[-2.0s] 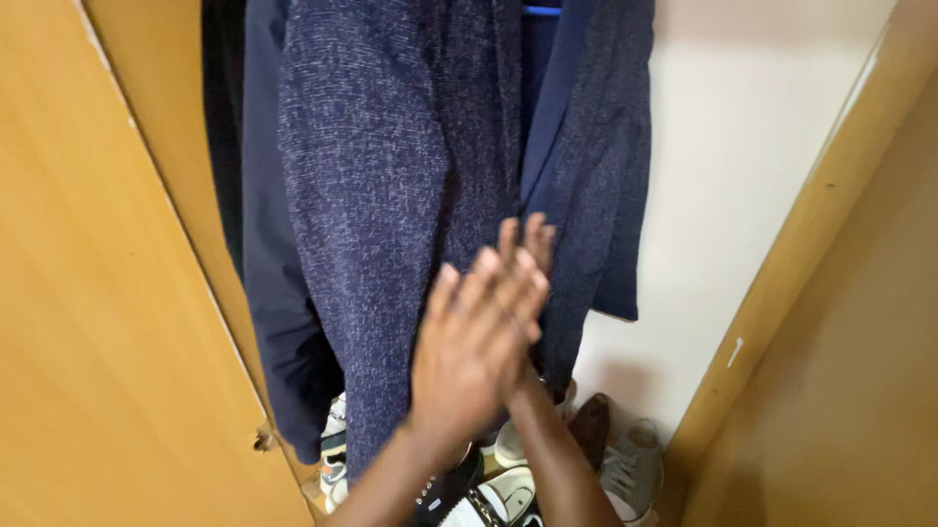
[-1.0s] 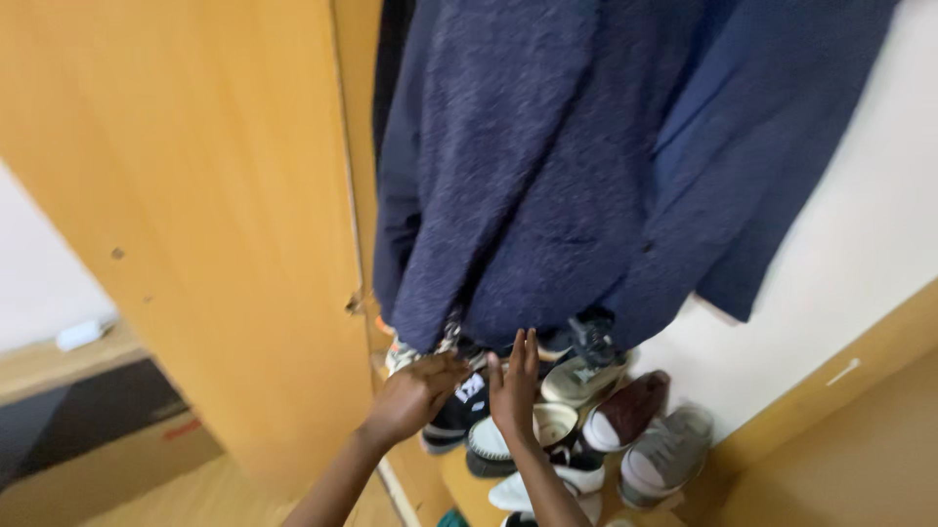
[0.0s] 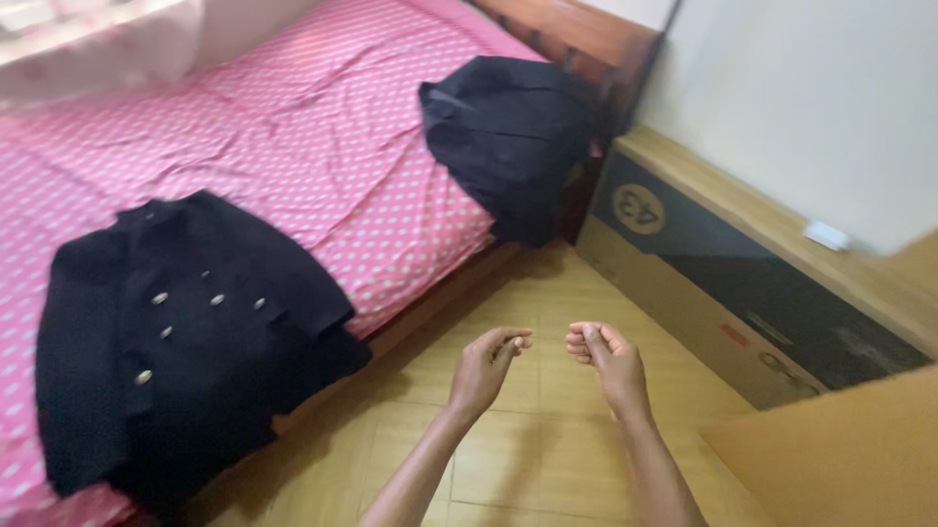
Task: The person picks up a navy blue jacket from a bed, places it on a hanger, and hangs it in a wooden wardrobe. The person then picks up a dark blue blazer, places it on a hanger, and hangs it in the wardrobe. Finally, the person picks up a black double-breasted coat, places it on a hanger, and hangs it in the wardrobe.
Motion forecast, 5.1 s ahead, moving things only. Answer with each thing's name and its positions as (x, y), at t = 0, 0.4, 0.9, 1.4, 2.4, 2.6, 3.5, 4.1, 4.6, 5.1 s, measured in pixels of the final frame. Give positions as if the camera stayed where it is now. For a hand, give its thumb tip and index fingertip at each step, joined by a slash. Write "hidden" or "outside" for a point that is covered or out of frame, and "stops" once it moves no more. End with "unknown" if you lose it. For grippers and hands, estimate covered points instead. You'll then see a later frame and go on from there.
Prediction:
black double-breasted coat with gold buttons: (188, 344) (188, 344) (188, 344) (188, 344) (234, 263) (219, 255) (255, 248) (255, 246) (255, 246) hidden
left hand: (518, 338)/(524, 329) (371, 319)/(377, 309) (293, 312)/(270, 305) (243, 302)/(191, 307) (110, 362)/(98, 370) (118, 351)/(89, 347) (309, 302)/(298, 282) (350, 254)/(340, 230) (462, 256)/(469, 223) (745, 497)/(801, 453)
right hand: (590, 327)/(575, 330) (429, 280)/(418, 291) (354, 246)/(350, 260) (279, 257)/(287, 257) (270, 307)/(282, 268) (283, 296)/(283, 272) (359, 267)/(353, 250) (360, 240)/(366, 232) (481, 231)/(489, 234) (880, 472)/(878, 464)

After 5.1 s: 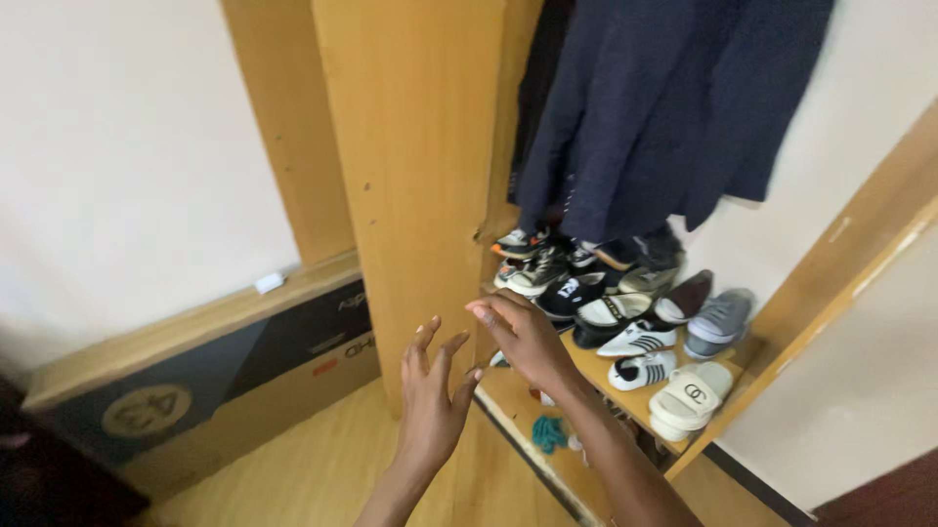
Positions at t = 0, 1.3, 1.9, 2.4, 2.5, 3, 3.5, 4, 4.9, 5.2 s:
dark blue speckled blazer on hanger: (674, 95) (825, 41) outside outside outside outside outside outside outside hidden
navy blue jacket on hanger: (554, 124) (554, 124) (554, 124) (554, 124) (554, 124) outside (914, 15) outside outside outside
plain black jacket on blue hanger: (536, 88) (536, 88) (536, 88) (536, 88) (536, 88) (536, 88) (536, 88) (536, 88) outside outside
left hand: (480, 374)/(462, 336) outside outside unknown
right hand: (478, 309)/(472, 307) outside unknown

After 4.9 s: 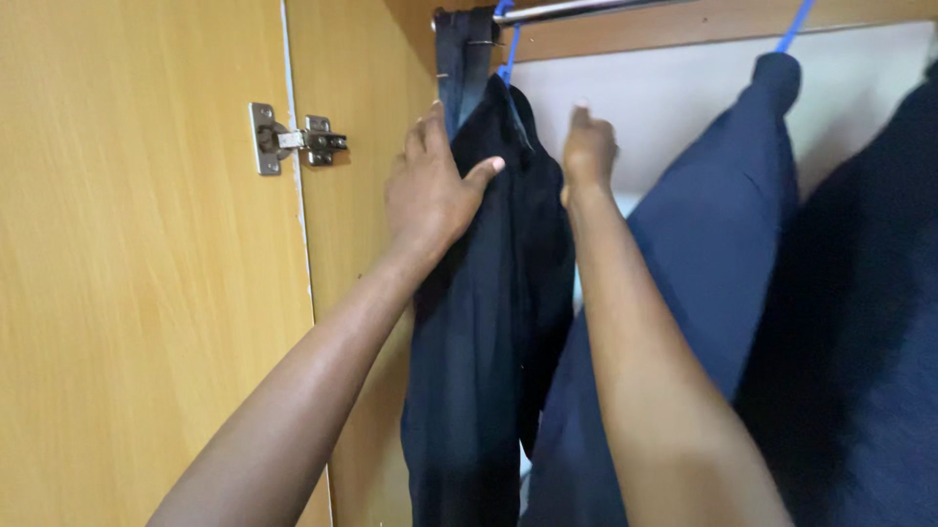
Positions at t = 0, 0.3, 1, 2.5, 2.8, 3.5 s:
plain black jacket on blue hanger: (491, 307) (495, 276) (553, 256) hidden hidden hidden
left hand: (499, 161)/(430, 100) (497, 175)/(428, 132) (478, 140)/(448, 119) unknown
right hand: (581, 102)/(574, 130) (621, 139)/(612, 161) (584, 107)/(596, 120) unknown

